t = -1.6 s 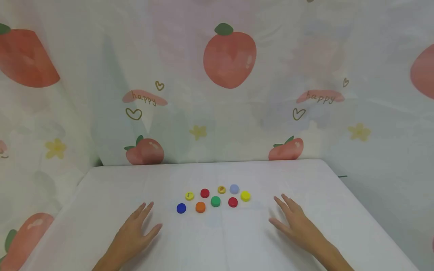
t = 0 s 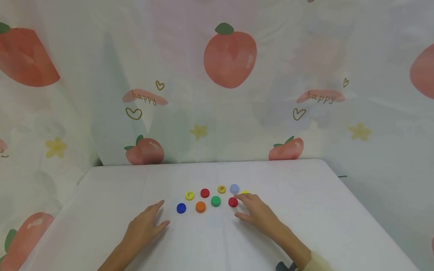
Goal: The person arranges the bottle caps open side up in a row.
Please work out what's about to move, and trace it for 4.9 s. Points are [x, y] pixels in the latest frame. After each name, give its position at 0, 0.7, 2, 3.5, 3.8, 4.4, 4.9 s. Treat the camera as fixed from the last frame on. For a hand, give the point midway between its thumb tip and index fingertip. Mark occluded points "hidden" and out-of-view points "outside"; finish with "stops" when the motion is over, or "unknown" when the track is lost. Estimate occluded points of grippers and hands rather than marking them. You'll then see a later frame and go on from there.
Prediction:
left hand: [175, 211] [175, 210] [179, 207] [185, 208] stops
right hand: [242, 206] [229, 204] [207, 203] [190, 208] [191, 207] [190, 209] [188, 209]

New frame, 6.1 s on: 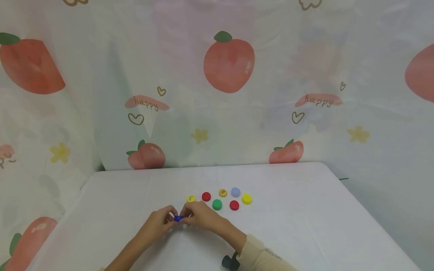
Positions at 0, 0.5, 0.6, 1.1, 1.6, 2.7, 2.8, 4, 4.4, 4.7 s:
dark blue bottle cap: [178, 218] [178, 224] [178, 225] [174, 235] [173, 240] stops
left hand: [186, 220] [186, 225] [186, 226] [181, 235] [179, 241] [178, 240] [179, 240] [187, 215] [192, 214] [197, 212]
right hand: [189, 219] [187, 224] [187, 225] [183, 236] [182, 240] [183, 238] [184, 237] [204, 214] [212, 210] [215, 210]

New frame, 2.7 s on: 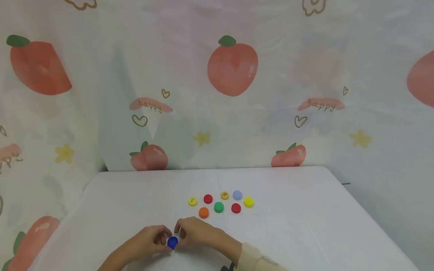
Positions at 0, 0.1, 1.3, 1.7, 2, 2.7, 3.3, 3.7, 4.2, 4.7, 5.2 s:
left hand: [180, 242] [180, 241] [189, 216] [194, 216] [199, 214] [203, 216] [205, 213] [206, 213] stops
right hand: [185, 240] [186, 239] [206, 216] [214, 212] [217, 212] [215, 215] [212, 214] stops

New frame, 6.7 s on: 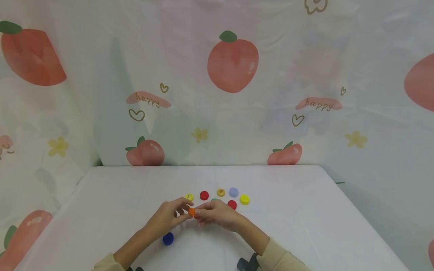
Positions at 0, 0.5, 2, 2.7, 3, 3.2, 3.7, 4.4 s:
orange bottle cap: [192, 212] [192, 215] [187, 234] [183, 236] stops
left hand: [201, 211] [199, 213] [193, 224] [191, 224] [191, 224] [191, 225] [189, 220] [189, 208]
right hand: [203, 211] [201, 216] [195, 234] [193, 235] [193, 235] [192, 235] [197, 223] [202, 206]

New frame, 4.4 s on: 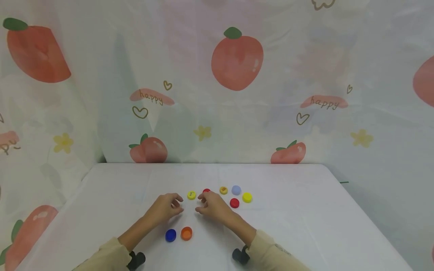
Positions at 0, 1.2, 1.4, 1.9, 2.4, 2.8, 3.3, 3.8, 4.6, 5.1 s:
yellow bottle cap with dark print: [191, 195] [191, 195] [191, 195] [191, 194] [191, 195] [191, 196] [189, 199] [192, 200] [196, 203] [201, 211]
left hand: [192, 205] [195, 195] [196, 194] [197, 194] [198, 196] [198, 197] [196, 197] [199, 199] [204, 203] [205, 206]
right hand: [205, 204] [202, 195] [202, 195] [201, 195] [201, 196] [201, 197] [199, 200] [201, 202] [205, 202] [208, 209]

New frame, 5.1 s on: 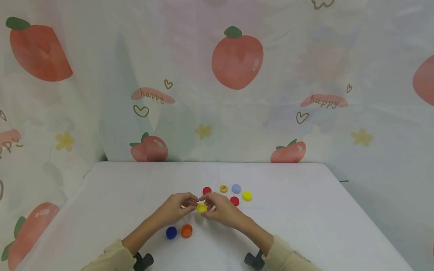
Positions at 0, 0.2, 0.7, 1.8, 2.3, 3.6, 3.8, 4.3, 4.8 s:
yellow bottle cap with dark print: [201, 209] [203, 214] [202, 225] [201, 231] stops
left hand: [206, 205] [207, 207] [207, 218] [205, 207] [212, 201] [224, 200] [224, 199] [223, 198] [223, 201]
right hand: [209, 207] [209, 211] [208, 224] [215, 211] [226, 200] stops

